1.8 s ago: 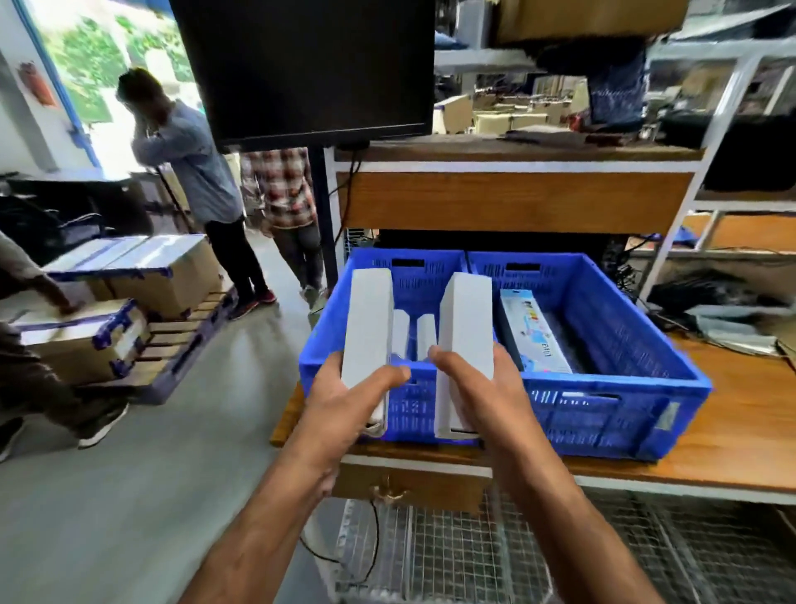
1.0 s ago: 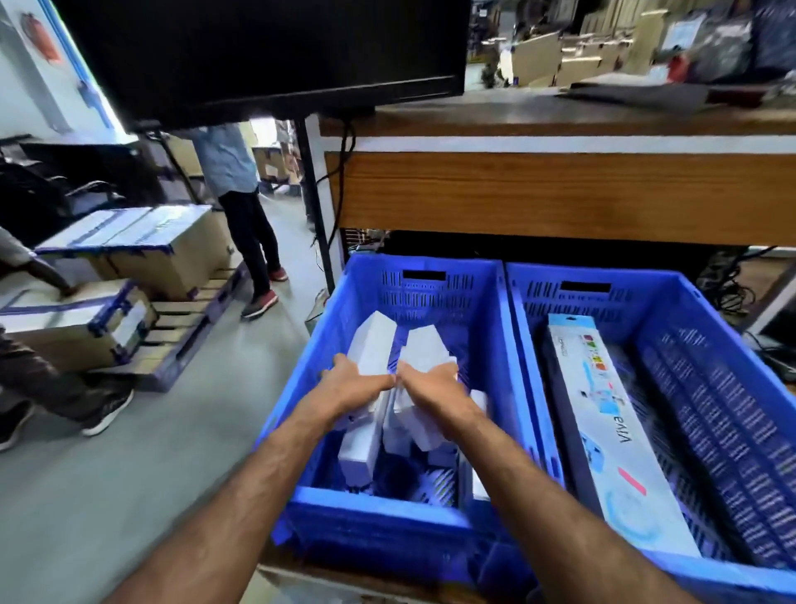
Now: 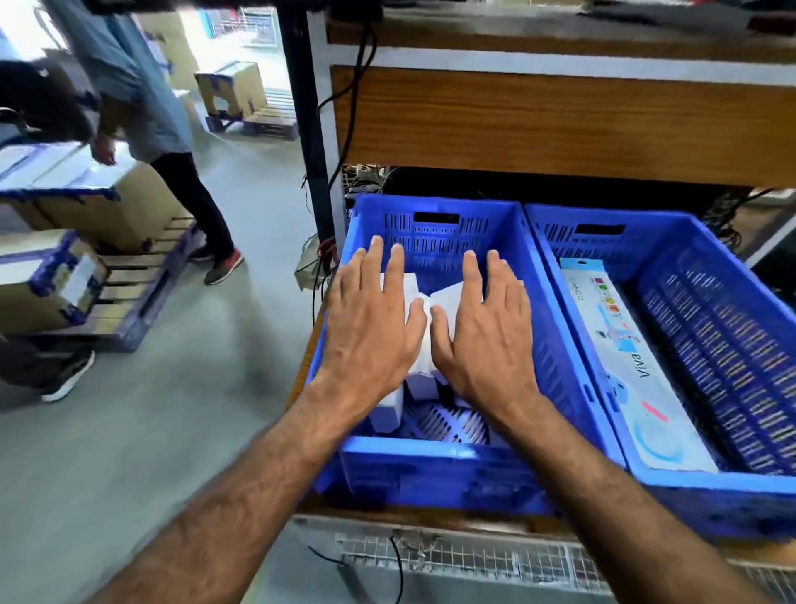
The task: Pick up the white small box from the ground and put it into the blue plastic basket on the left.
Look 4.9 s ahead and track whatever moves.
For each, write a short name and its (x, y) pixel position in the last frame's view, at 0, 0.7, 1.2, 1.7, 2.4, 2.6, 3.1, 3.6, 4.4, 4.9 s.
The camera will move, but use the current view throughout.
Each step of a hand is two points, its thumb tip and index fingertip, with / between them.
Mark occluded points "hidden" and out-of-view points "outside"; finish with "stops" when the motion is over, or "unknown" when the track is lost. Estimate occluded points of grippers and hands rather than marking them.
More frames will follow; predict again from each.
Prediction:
left hand: (417, 298)/(390, 246) outside unknown
right hand: (440, 306)/(477, 254) (191, 561)/(192, 443) unknown

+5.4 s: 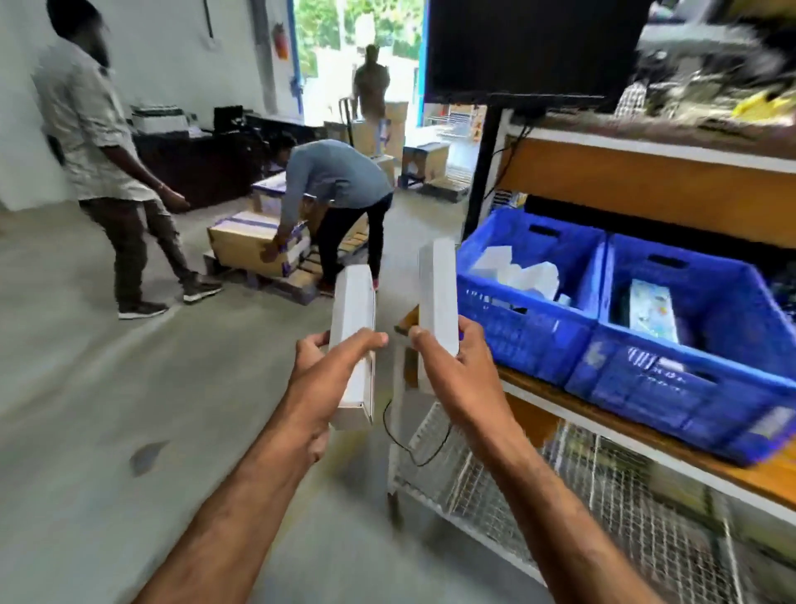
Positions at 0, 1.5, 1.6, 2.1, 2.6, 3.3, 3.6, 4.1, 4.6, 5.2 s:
small white box: (354, 339) (520, 270) stops
small white box: (438, 305) (559, 278) stops
left hand: (387, 334)/(350, 330) (533, 243)/(520, 228) (526, 233)/(515, 215) (434, 255)/(417, 223) (225, 383)/(165, 353) unknown
right hand: (415, 326)/(443, 311) (546, 251)/(566, 249) (539, 243)/(560, 234) (452, 251)/(461, 228) (247, 363)/(243, 319) outside unknown

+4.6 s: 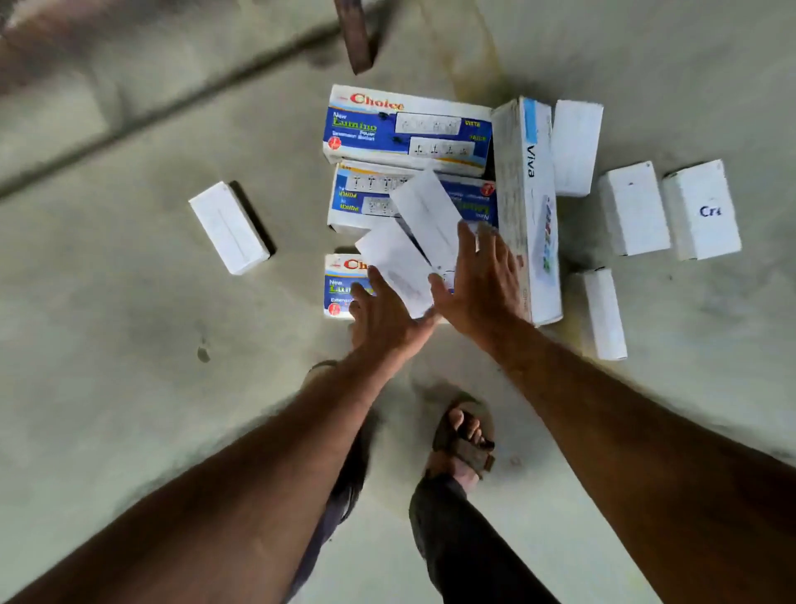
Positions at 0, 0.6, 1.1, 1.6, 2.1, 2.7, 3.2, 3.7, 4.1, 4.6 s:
small white box: (396, 264) (365, 250) (401, 122) hidden hidden hidden hidden hidden hidden hidden
small white box: (430, 218) (428, 207) (571, 123) hidden hidden hidden hidden hidden hidden hidden
left hand: (440, 296)/(367, 268) (390, 301)/(333, 248) (398, 283)/(423, 183) unknown
right hand: (436, 275)/(470, 223) (421, 260)/(445, 192) (498, 214)/(616, 161) unknown

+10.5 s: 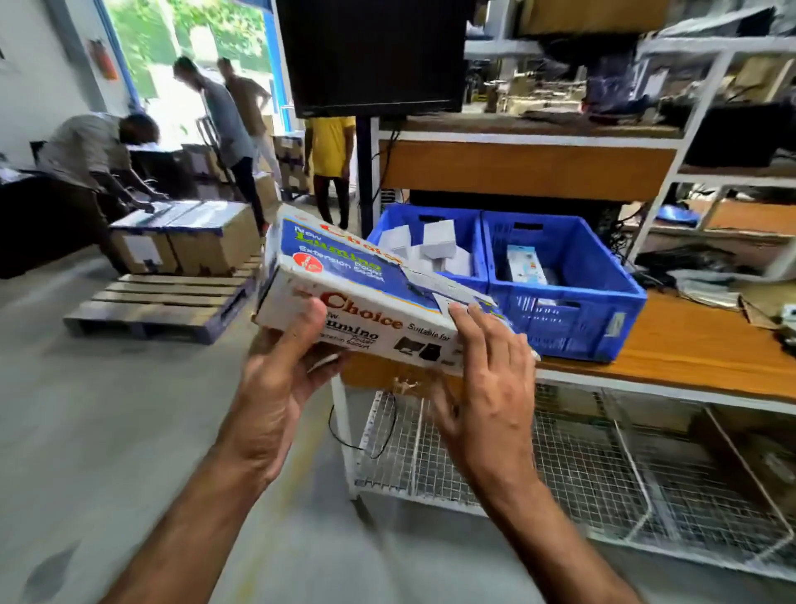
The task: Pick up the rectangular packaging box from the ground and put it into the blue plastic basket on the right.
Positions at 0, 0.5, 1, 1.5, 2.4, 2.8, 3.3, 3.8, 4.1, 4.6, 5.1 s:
Choice extension socket box: (386, 299) (488, 165) (552, 184) (523, 254) (502, 258) stops
left hand: (333, 312)/(333, 288) (482, 245)/(482, 214) (553, 232)/(537, 208) (525, 268)/(527, 265) (434, 264)/(413, 237) (296, 438)/(236, 415) unknown
right hand: (433, 373)/(458, 307) (492, 238)/(524, 214) (545, 200)/(563, 209) (512, 253)/(529, 266) (451, 255)/(449, 230) (316, 403)/(293, 356) outside unknown

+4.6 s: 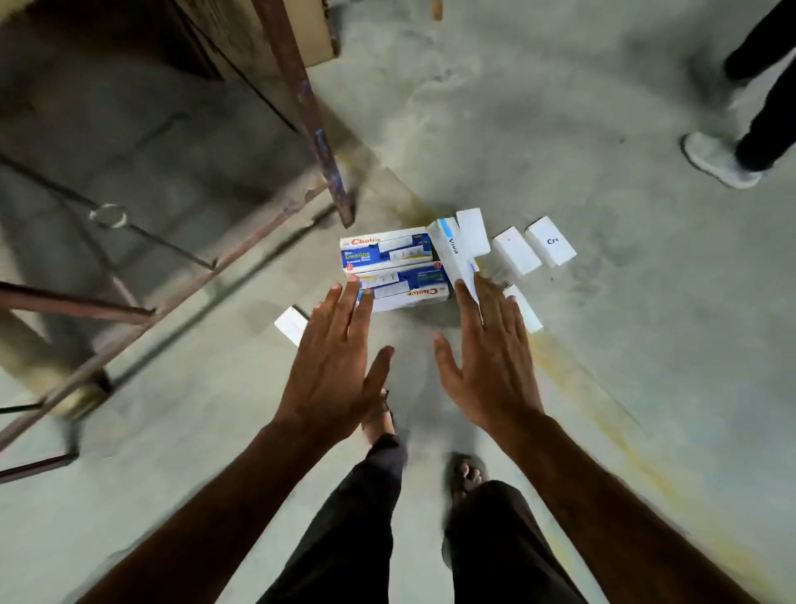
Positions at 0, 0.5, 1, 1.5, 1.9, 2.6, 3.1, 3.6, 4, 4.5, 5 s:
Choice extension socket box: (400, 285) (400, 285) (402, 288) (418, 264) (517, 182) hidden hidden hidden hidden hidden hidden
left hand: (387, 343)/(363, 290) (386, 303)/(368, 281) (369, 293)/(363, 301) (373, 264)/(363, 261) (419, 163)/(423, 158) unknown
right hand: (440, 330)/(467, 282) (421, 301)/(438, 280) (429, 294)/(450, 287) (450, 264)/(486, 263) (522, 235)/(595, 173) unknown

